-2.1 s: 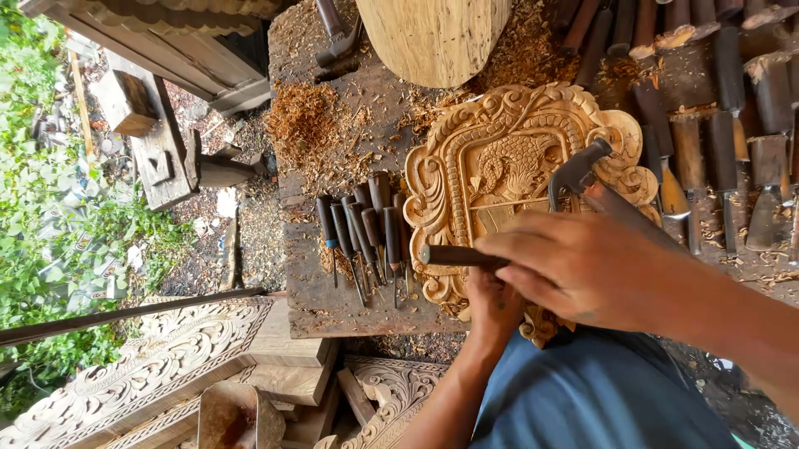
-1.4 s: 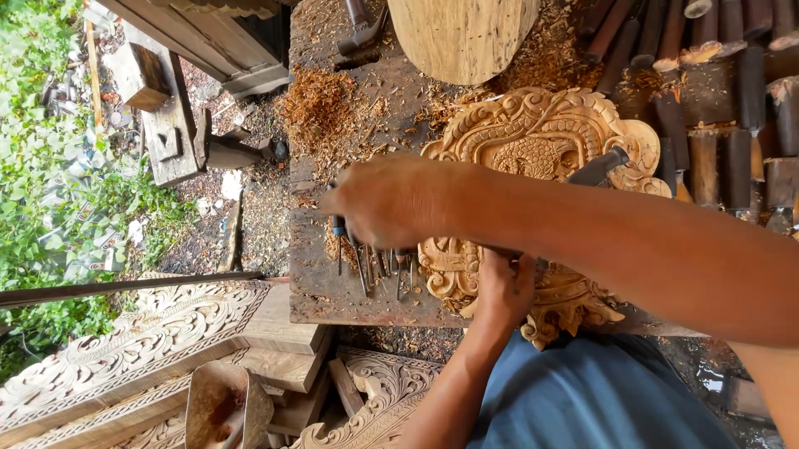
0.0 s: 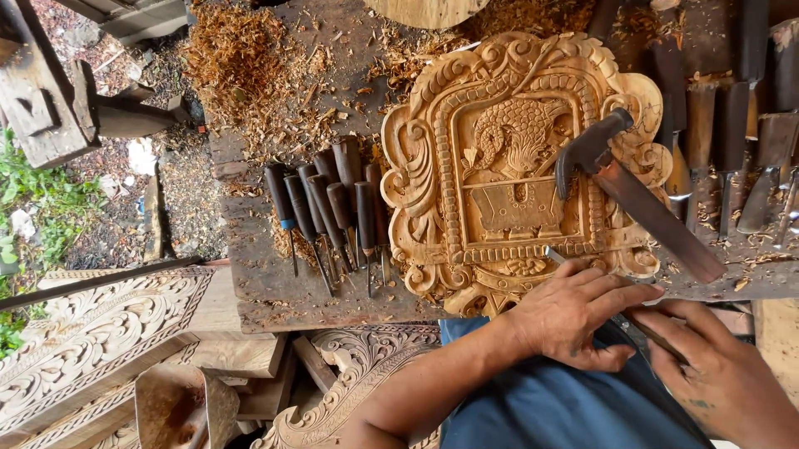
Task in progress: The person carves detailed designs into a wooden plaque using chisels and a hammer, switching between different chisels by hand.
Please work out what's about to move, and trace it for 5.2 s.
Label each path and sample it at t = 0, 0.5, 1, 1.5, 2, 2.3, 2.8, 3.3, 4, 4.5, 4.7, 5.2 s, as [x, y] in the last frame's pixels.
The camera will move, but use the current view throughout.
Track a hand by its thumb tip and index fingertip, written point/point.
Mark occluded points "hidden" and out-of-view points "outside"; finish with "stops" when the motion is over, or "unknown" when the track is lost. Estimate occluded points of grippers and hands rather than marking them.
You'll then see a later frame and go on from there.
wooden-handled carving chisel: [630, 321] [634, 292] [624, 286] [604, 316] [473, 249] [507, 266] [565, 296] [626, 326] [606, 341] [605, 334] [623, 316] [617, 331]
left hand: [626, 357]/[648, 289] [657, 332]/[646, 263] [632, 323]/[631, 274] [594, 335]/[599, 296] [504, 247]/[497, 235] [517, 269]/[517, 253] [548, 311]/[546, 290] [609, 335]/[643, 305] [597, 364]/[637, 324] [604, 357]/[632, 313] [625, 340]/[637, 290] [623, 362]/[639, 308]
right hand: [656, 352]/[645, 318] [668, 328]/[642, 287] [660, 340]/[620, 290] [658, 367]/[642, 306] [609, 298]/[590, 250] [442, 393]/[400, 363] [414, 377]/[390, 357] [656, 371]/[644, 326] [614, 389]/[622, 335] [623, 401]/[609, 341] [652, 365]/[636, 316] [649, 386]/[630, 328]

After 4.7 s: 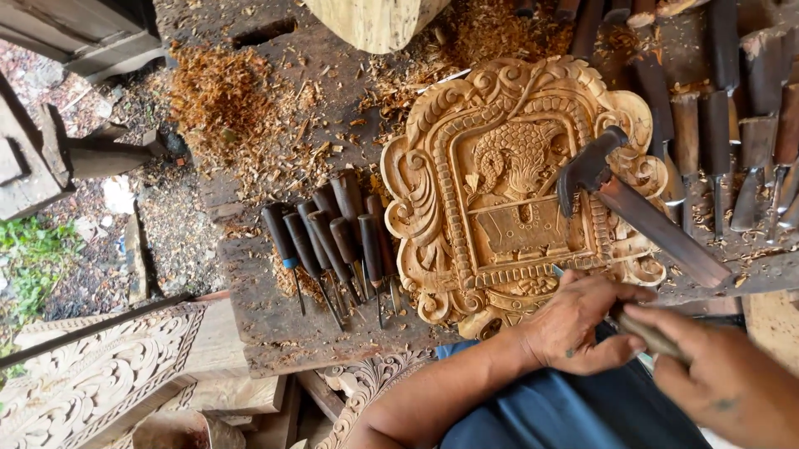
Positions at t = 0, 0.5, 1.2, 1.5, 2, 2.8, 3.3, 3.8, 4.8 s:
wooden-handled carving chisel: [627, 321] [623, 336] [559, 296] [475, 254] [477, 256] [482, 243] [487, 240] [484, 239] [514, 303]
claw hammer with brown wooden handle: [624, 202] [624, 202] [624, 202] [624, 202] [630, 188] [660, 192] stops
left hand: [634, 348]/[639, 296] [634, 369]/[643, 315] [554, 314]/[561, 272] [497, 265]/[498, 255] [516, 254]/[494, 240] [516, 244]/[499, 237] [525, 248]/[501, 234] [521, 246]/[506, 240] [549, 331]/[560, 329]
right hand: [659, 365]/[637, 317] [658, 385]/[633, 328] [642, 284]/[630, 262] [588, 301]/[574, 290] [612, 205]/[617, 155] [326, 311]/[315, 281] [372, 250]/[403, 252] [338, 255]/[378, 247] [513, 265]/[524, 263]

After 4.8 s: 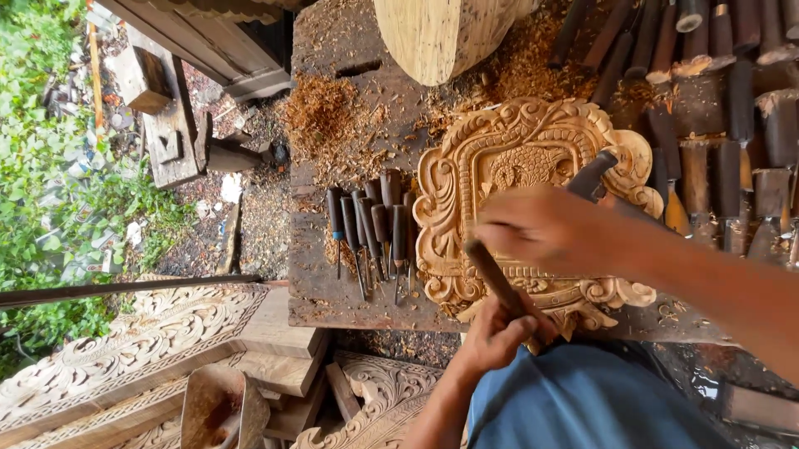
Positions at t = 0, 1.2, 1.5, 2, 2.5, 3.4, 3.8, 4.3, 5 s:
wooden-handled carving chisel: [506, 293] [617, 359] [613, 357] [610, 348] [629, 361] hidden hidden hidden [427, 257]
left hand: [531, 322]/[541, 324] [605, 395]/[641, 337] [600, 394]/[635, 340] [608, 384]/[627, 328] [622, 371]/[631, 324] [537, 277]/[537, 266] [551, 292]/[547, 283] [572, 298]/[563, 289] [459, 257]/[452, 252]
right hand: [495, 235]/[508, 242] [628, 400]/[629, 360] [629, 408]/[627, 364] [644, 400]/[634, 351] [668, 405]/[654, 356] [467, 305]/[439, 281] [437, 343]/[450, 335] [458, 352]/[438, 344] [596, 186]/[613, 149]

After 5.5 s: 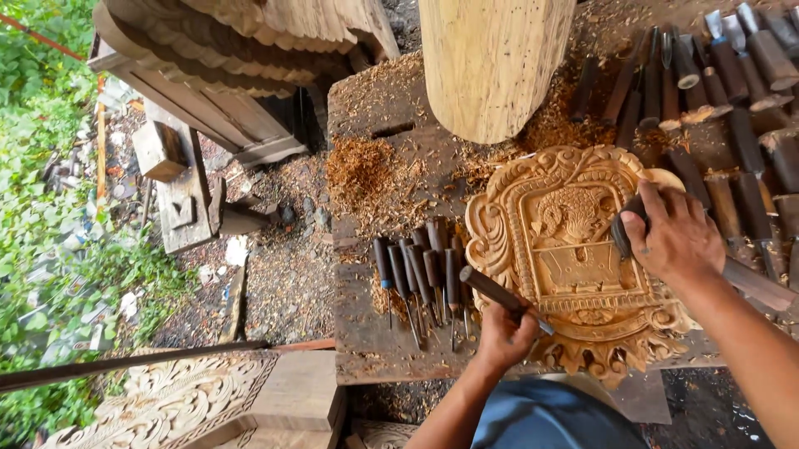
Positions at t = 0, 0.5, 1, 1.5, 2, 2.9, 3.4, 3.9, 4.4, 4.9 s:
wooden-handled carving chisel: [507, 301] [501, 305] [478, 291] [481, 292] [558, 305] hidden hidden hidden hidden hidden
left hand: [531, 312]/[533, 312] [527, 316]/[529, 318] [504, 288]/[498, 285] [504, 286]/[498, 283] [590, 303]/[582, 301] [603, 328]/[603, 317] [605, 332]/[606, 321] [605, 336]/[607, 325] [605, 340]/[607, 328] [616, 358]/[622, 345]
right hand: [627, 215]/[646, 177] [622, 223]/[639, 187] [632, 223]/[639, 187] [643, 219]/[640, 188] [644, 224]/[641, 196] [507, 382]/[502, 368] [507, 392]/[504, 377] [538, 398]/[527, 387] [534, 420]/[502, 418] [574, 408]/[535, 400]

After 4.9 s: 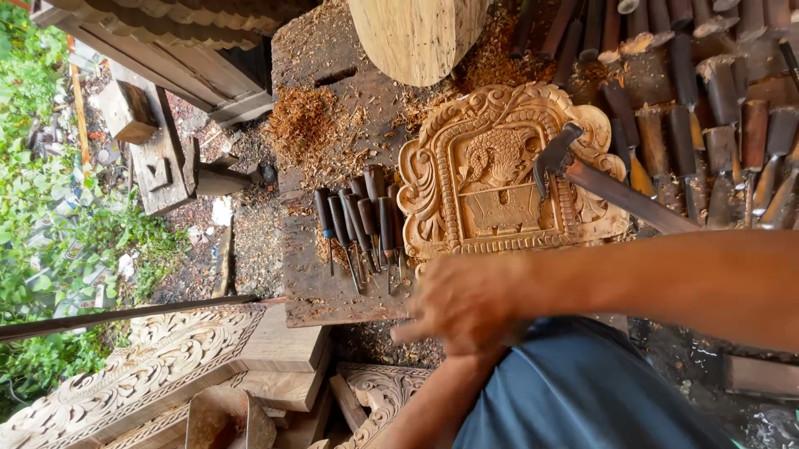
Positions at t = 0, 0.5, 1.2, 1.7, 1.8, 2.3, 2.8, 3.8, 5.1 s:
wooden-handled carving chisel: hidden [611, 318] [611, 287] [607, 288] [605, 287] [604, 298] [593, 277] [460, 225] [429, 255]
left hand: [541, 295]/[547, 282] [597, 308]/[616, 290] [618, 313]/[617, 264] [615, 311]/[608, 261] [613, 314]/[606, 266] [606, 318]/[614, 277] [603, 297]/[598, 256] [483, 232]/[479, 222] [469, 237]/[462, 235]
right hand: [433, 338]/[407, 333] [638, 341]/[626, 306] [630, 315]/[627, 284] [629, 322]/[622, 294] [623, 323]/[612, 290] [618, 327]/[618, 297] [610, 301]/[608, 277] [648, 278]/[645, 257] [481, 240]/[455, 204]

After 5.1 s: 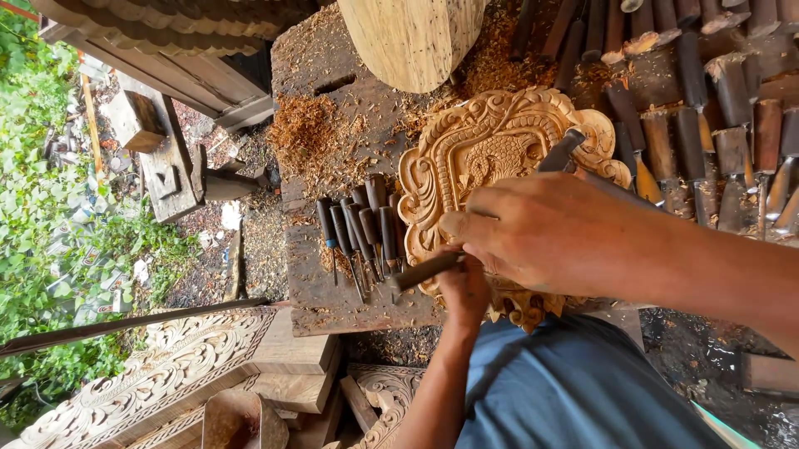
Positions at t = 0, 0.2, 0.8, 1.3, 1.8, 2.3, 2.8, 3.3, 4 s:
wooden-handled carving chisel: [437, 266] [411, 271] [423, 286] [439, 284] [476, 264] hidden hidden hidden hidden
left hand: [477, 247]/[470, 245] [438, 255]/[425, 255] [453, 279]/[438, 273] [471, 276]/[461, 272] [512, 258]/[501, 252] [542, 272]/[534, 262] [524, 282]/[526, 271] [538, 263]/[532, 235] [539, 270]/[540, 248]
right hand: [485, 260]/[458, 222] [497, 236]/[470, 199] [642, 265]/[606, 234] [660, 277]/[624, 245] [660, 280]/[628, 245] [493, 318]/[460, 293] [423, 291]/[410, 276] [439, 284]/[422, 266] [437, 345]/[454, 326]

